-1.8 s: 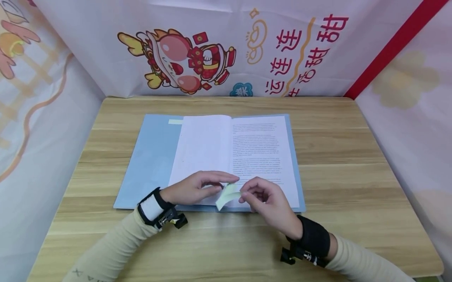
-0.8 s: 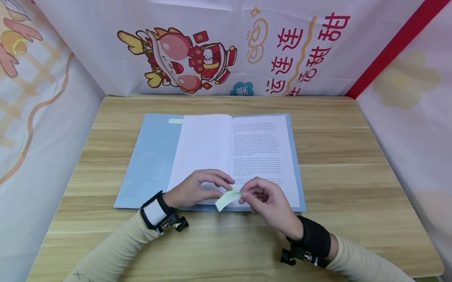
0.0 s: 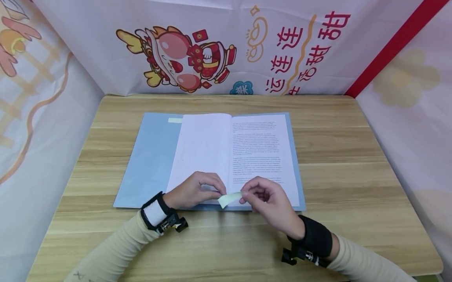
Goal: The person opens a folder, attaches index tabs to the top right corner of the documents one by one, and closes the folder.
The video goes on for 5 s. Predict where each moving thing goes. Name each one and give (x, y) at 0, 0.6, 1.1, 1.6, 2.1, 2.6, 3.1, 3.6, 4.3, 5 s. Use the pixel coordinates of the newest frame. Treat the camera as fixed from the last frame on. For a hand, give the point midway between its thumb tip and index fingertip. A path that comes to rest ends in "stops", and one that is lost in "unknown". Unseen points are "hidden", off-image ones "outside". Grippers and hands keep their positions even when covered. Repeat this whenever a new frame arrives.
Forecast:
pale green index tab: (232, 197) (234, 195) (234, 196) (233, 195) (237, 195) (240, 191) (244, 187) (244, 186) (246, 184) (270, 163)
pale green index tab pad: (225, 201) (221, 200) (216, 201) (212, 201) (211, 201) (229, 210) (233, 214) (238, 224) (238, 226) (233, 225)
left hand: (221, 197) (214, 200) (207, 202) (203, 203) (203, 203) (218, 213) (225, 216) (228, 225) (228, 227) (229, 197)
right hand: (240, 193) (242, 193) (244, 193) (245, 192) (247, 191) (251, 187) (253, 183) (254, 183) (255, 180) (278, 160)

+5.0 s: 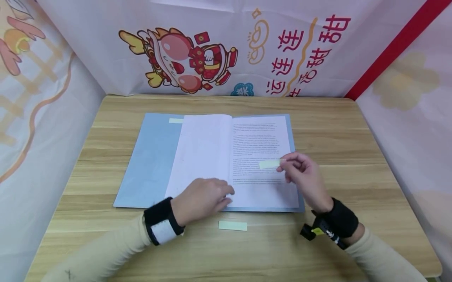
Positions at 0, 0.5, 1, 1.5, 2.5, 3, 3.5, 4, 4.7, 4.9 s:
pale green index tab: (270, 164) (297, 129) (293, 118) (288, 120) (288, 128) (287, 127) (285, 127) stops
left hand: (229, 198) (239, 149) (258, 120) (262, 140) (272, 133) (272, 143) stops
right hand: (278, 161) (303, 128) (299, 116) (291, 120) (290, 126) stops

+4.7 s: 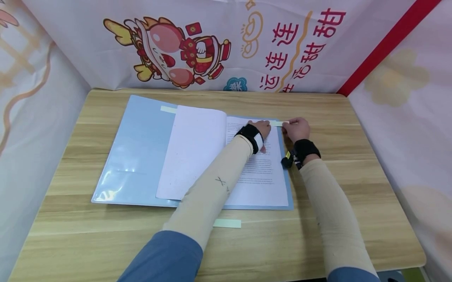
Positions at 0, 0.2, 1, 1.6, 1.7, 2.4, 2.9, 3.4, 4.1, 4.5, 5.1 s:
right hand: (282, 123) (283, 123) (272, 126) stops

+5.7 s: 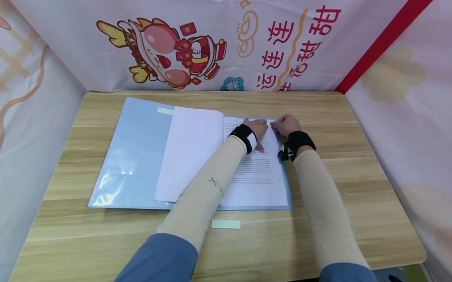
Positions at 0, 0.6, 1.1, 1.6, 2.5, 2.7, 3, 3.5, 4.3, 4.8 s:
pale green index tab: (270, 121) (270, 123) (270, 123) (269, 119) (279, 115) stops
left hand: (261, 140) (260, 141) (260, 140) (258, 129) (201, 126) (187, 136) (161, 147) (143, 165) unknown
right hand: (272, 125) (273, 125) (272, 125) (273, 121) (267, 126) (259, 134) (242, 153) (204, 191) (158, 208) (155, 205)

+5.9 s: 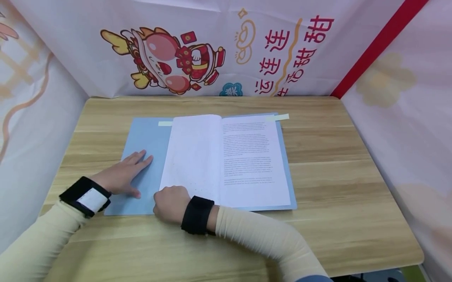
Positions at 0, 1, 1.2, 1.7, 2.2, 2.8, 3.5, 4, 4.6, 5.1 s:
white printed sheet with tab: (193, 159) (194, 154) (196, 152) (212, 148) (243, 151) (252, 159) (251, 159) stops
right hand: (159, 207) (186, 196) (198, 195) (236, 197) (269, 202) (286, 201) (285, 206) stops

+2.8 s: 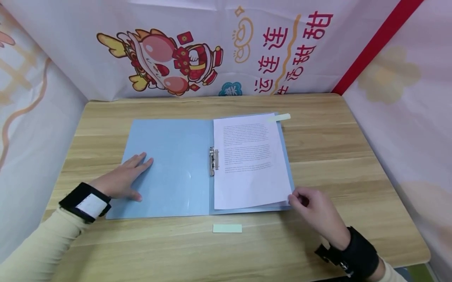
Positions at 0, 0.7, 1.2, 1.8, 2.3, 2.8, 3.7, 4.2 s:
right hand: (288, 202) (286, 206) (285, 208) (286, 207) (286, 208) (286, 197) (227, 160) (206, 161)

